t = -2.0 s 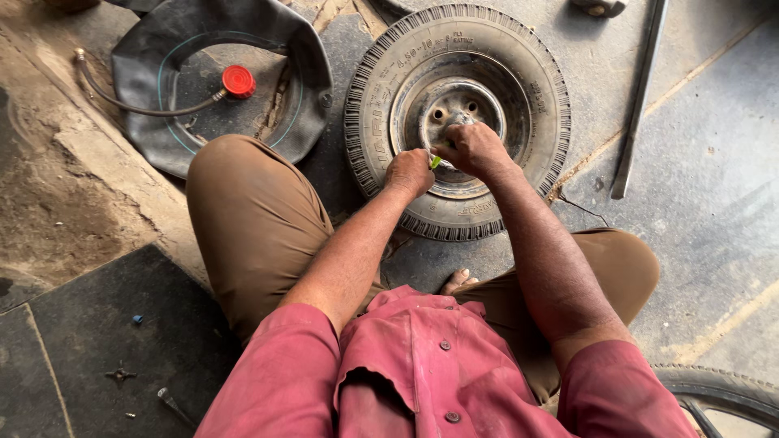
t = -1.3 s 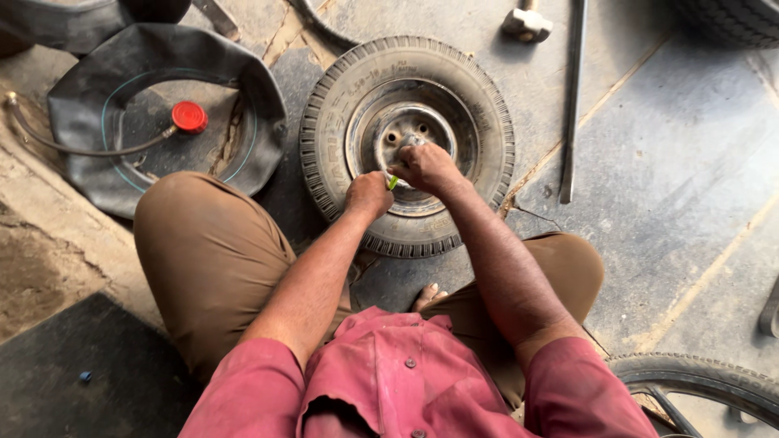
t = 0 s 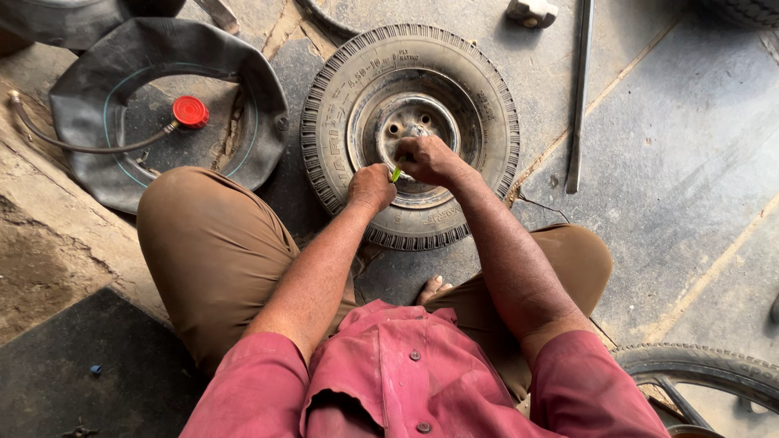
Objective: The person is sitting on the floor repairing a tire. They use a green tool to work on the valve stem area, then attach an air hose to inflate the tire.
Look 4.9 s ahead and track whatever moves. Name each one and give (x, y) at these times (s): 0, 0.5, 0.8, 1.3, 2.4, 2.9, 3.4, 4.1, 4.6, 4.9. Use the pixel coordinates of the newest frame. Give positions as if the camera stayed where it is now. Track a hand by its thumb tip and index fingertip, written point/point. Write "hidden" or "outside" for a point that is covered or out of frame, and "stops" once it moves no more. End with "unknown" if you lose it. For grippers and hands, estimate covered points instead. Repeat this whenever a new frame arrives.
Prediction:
right hand: (394, 164)/(396, 157) (396, 163)/(412, 158) (394, 165)/(411, 159) (389, 155)/(407, 159) (402, 164)/(391, 159) (394, 167)/(392, 155) (387, 166)/(398, 152) (395, 167)/(395, 164) (395, 173)/(392, 165) (392, 172)/(402, 169)

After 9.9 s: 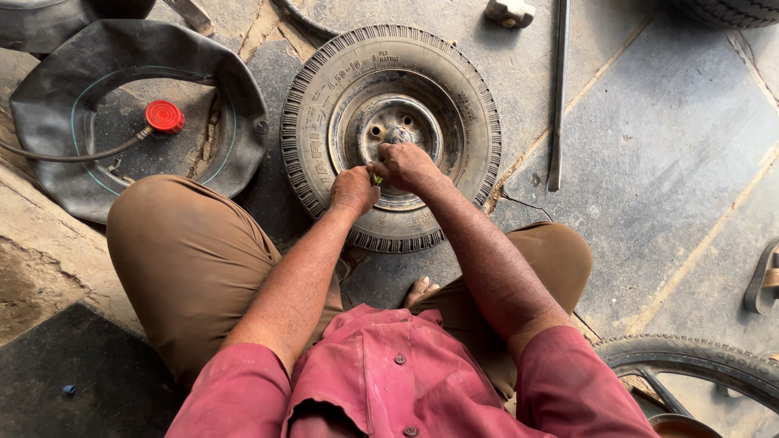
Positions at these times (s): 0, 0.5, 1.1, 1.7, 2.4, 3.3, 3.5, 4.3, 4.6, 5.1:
right hand: (373, 167)/(386, 164) (374, 171)/(386, 166) (378, 165)/(380, 162) (374, 166)/(371, 158) (367, 162)/(381, 163) (366, 161)/(368, 158) (364, 164)/(381, 161) (369, 169)/(362, 160) (368, 168)/(370, 164) (362, 171)/(362, 162)

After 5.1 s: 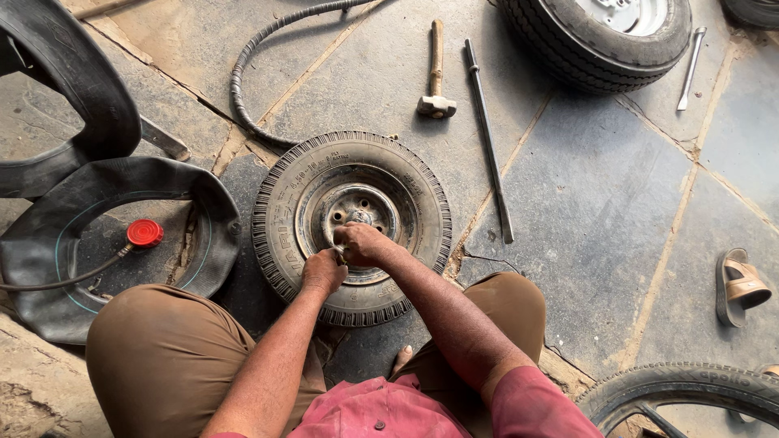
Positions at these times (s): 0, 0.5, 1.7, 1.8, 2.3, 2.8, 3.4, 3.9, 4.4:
right hand: (338, 252)/(338, 243) (339, 252)/(353, 243) (340, 252)/(352, 245) (343, 252)/(349, 247) (340, 248)/(344, 245) (346, 252)/(341, 247) (337, 252)/(352, 245) (335, 254)/(348, 239) (340, 251)/(342, 238)

